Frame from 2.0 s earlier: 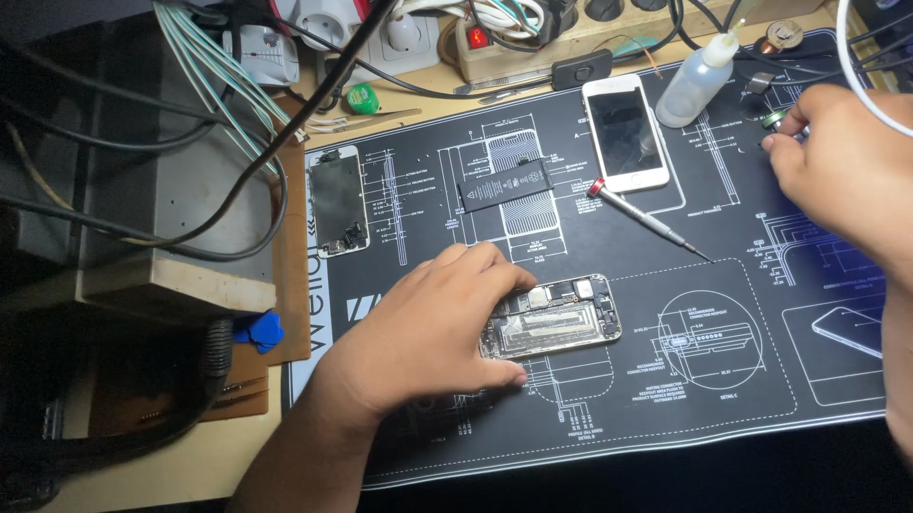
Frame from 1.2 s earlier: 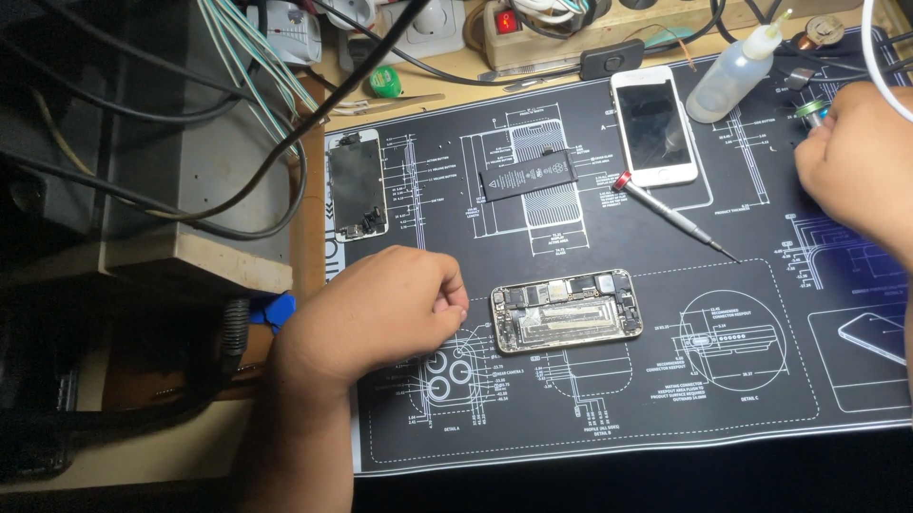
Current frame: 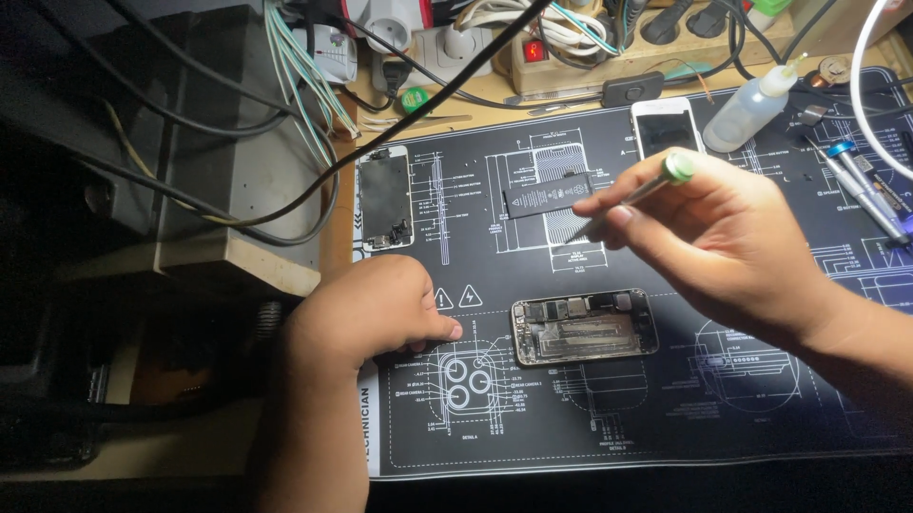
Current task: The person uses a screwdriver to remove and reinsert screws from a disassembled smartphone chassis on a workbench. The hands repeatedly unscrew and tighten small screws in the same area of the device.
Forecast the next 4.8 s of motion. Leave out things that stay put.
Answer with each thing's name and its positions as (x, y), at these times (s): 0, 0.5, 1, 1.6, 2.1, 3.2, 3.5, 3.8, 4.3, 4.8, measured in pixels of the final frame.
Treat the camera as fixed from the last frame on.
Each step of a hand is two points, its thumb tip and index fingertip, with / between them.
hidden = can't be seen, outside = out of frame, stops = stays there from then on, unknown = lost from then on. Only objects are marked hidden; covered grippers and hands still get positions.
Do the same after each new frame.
green-capped precision screwdriver: (625, 202) (512, 167) (500, 165) (569, 175) (576, 217) (572, 215) (572, 214) (574, 208) stops
left hand: (456, 336)/(406, 341) (448, 328)/(422, 336) (446, 325)/(419, 333) (467, 319)/(450, 320) (488, 311)/(485, 309) (500, 293)/(500, 294) stops
right hand: (612, 222)/(604, 209) (513, 174)/(508, 164) (502, 171)/(497, 159) (564, 182)/(560, 174) (578, 223)/(593, 157) (565, 212)/(589, 159) (568, 212)/(589, 153) (575, 203)/(597, 142) stops

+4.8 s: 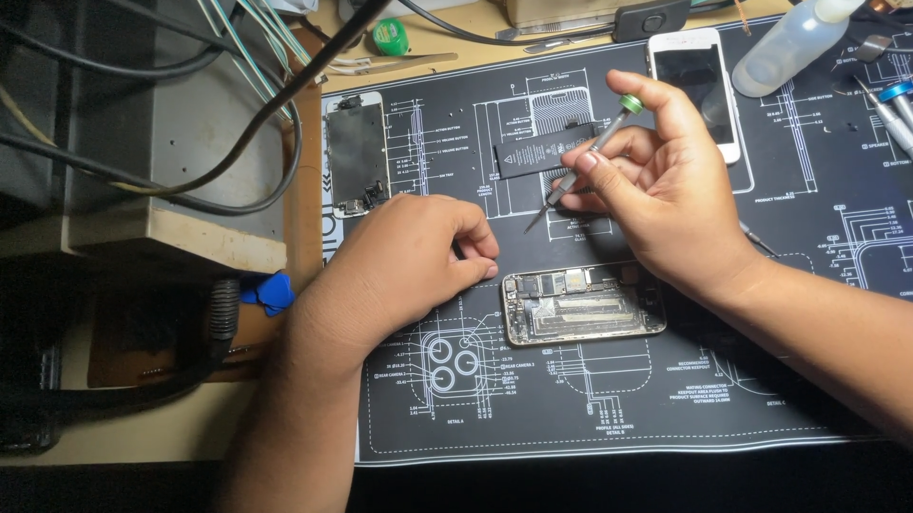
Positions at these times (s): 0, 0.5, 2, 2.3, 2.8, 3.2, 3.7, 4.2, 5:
green-capped precision screwdriver: (581, 165) (582, 170) (557, 237) (556, 238) (540, 255) (533, 254) (530, 263) (527, 274) hidden
left hand: (488, 268)/(488, 266) (487, 269)/(487, 267) (491, 286)/(492, 286) (490, 286)/(493, 286) (490, 287)/(490, 285) (487, 282)/(488, 287) (528, 299)/(516, 219) (500, 283)/(551, 197) (520, 288)/(556, 146)
right hand: (581, 161)/(611, 81) (582, 167)/(617, 74) (563, 255)/(570, 180) (556, 256)/(568, 184) (546, 282)/(548, 223) (535, 279)/(537, 217) (551, 273)/(525, 231) (544, 294)/(525, 258) (532, 297)/(514, 261)

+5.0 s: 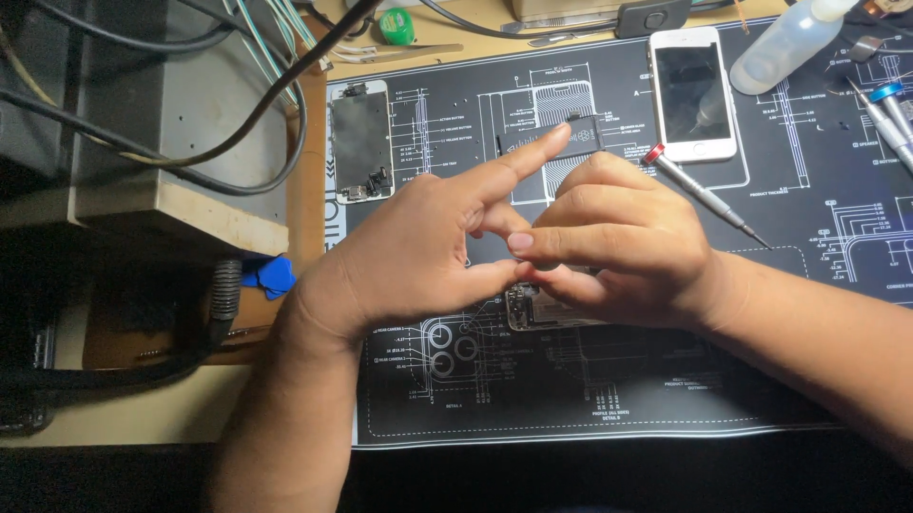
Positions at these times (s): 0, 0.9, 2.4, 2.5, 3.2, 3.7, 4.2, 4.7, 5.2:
green-capped precision screwdriver: hidden (526, 251) (577, 118) (576, 116) (572, 166) (556, 160) stops
red-capped precision screwdriver: (706, 198) (706, 198) (706, 198) (706, 198) (706, 198) (706, 198) (702, 120) (578, 199) (561, 208)
left hand: (523, 270)/(562, 132) (382, 156)/(432, 93) (523, 329)/(509, 266) (520, 331)/(509, 269) (517, 316)/(516, 261) (520, 319)/(506, 269) (520, 344)/(506, 264) (497, 242)/(482, 256) (495, 259)/(500, 265)
right hand: (536, 276)/(520, 241) (536, 260)/(528, 213) (589, 181)/(628, 67) (590, 182)/(629, 64) (623, 202)/(596, 183) (719, 133)/(705, 134) (705, 132)/(698, 139) (567, 232)/(619, 135) (556, 244)/(585, 155)

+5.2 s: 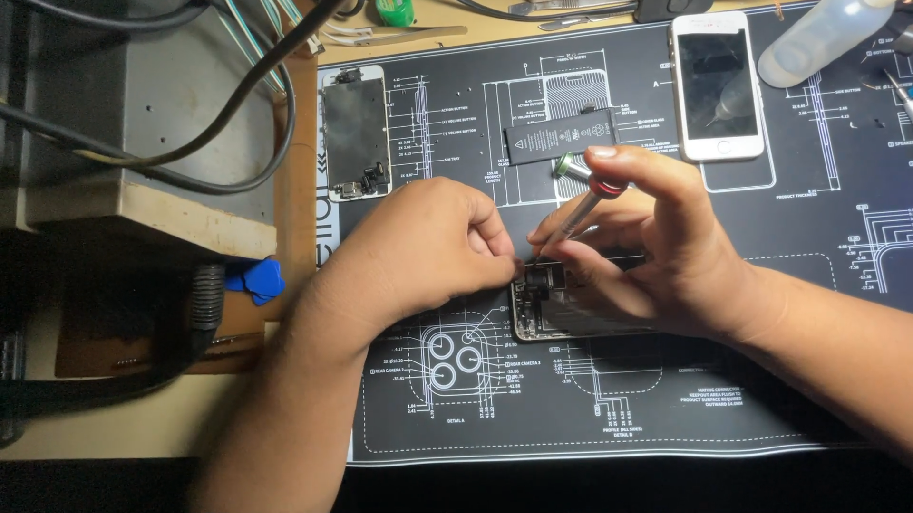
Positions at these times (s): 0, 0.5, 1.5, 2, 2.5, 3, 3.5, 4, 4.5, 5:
red-capped precision screwdriver: (573, 218) (570, 221) (566, 222) (564, 222) (563, 223) (573, 214) (556, 265) (545, 272) (540, 275) (535, 280)
right hand: (564, 254)/(603, 161) (562, 259)/(595, 166) (572, 246)/(590, 161) (561, 257)/(582, 161) (546, 267)/(584, 169) (567, 251)/(606, 148) (557, 297)/(584, 220) (549, 298)/(569, 230) (542, 303)/(561, 239) (536, 309)/(553, 243)

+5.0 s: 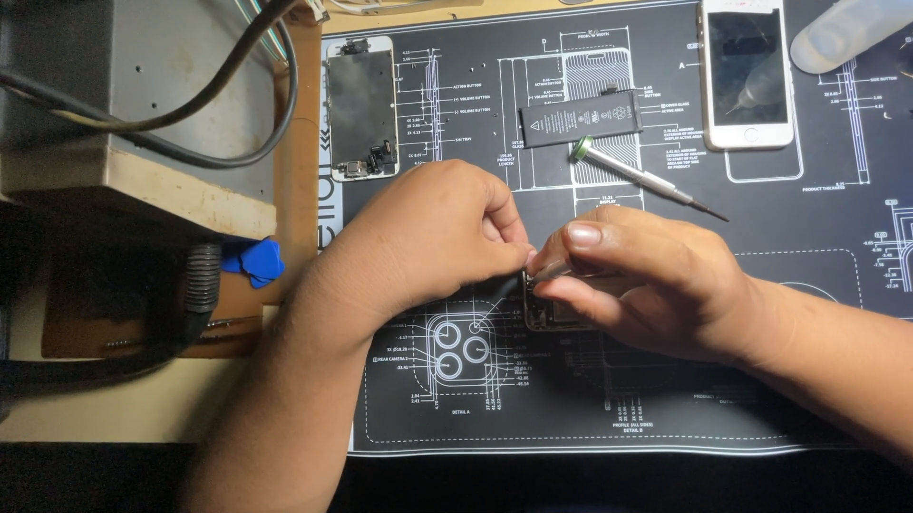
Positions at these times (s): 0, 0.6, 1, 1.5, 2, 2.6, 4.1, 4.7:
green-capped precision screwdriver: (646, 181) (646, 181) (646, 181) (646, 181) (646, 181) (646, 181) (680, 78) (516, 61)
red-capped precision screwdriver: (556, 268) (557, 272) (558, 276) (553, 285) (550, 278) (570, 290) (696, 104) (696, 104)
left hand: (508, 253)/(513, 265) (509, 261)/(514, 264) (515, 254)/(512, 266) (522, 260)/(513, 266) (558, 251)/(512, 268) (521, 251)/(514, 258) (391, 207)/(384, 213) (404, 210)/(389, 212)
right hand: (553, 299)/(581, 229) (560, 300)/(580, 243) (568, 289)/(576, 245) (573, 287)/(562, 256) (569, 281)/(563, 241) (583, 303)/(590, 258) (652, 101)/(690, 34) (504, 68)/(497, 63)

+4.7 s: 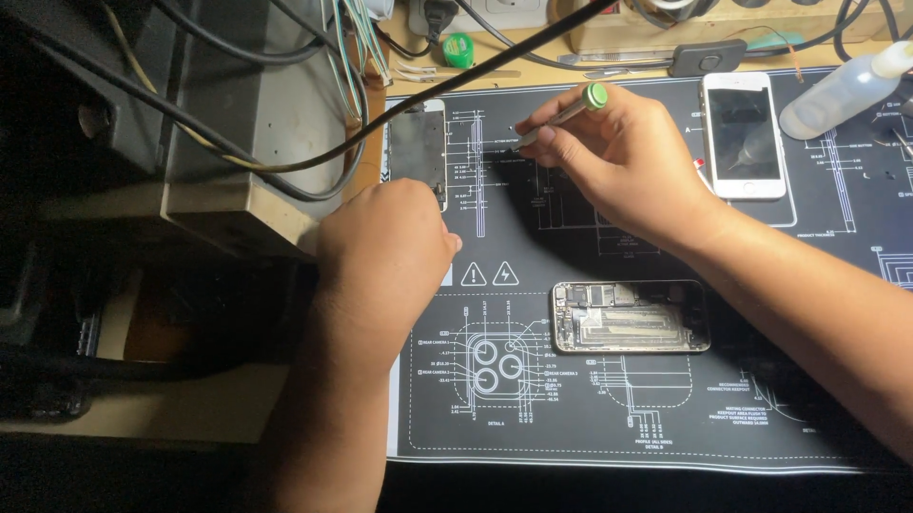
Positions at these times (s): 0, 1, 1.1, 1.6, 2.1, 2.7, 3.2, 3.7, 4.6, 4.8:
green-capped precision screwdriver: (549, 125) (666, 156) (663, 165) (648, 182) (643, 186) (683, 168) (682, 187) (673, 190) stops
left hand: (447, 242)/(434, 244) (532, 253)/(537, 245) (545, 254)/(546, 242) (557, 259)/(560, 241) (568, 262)/(566, 250) (572, 242)/(570, 252) (585, 262)/(587, 260) stops
right hand: (541, 132)/(536, 127) (662, 163)/(697, 82) (653, 175)/(724, 76) (636, 186)/(687, 107) (629, 190)/(677, 117) (671, 163)/(732, 97) (670, 177)/(726, 117) (657, 185)/(708, 127) stops

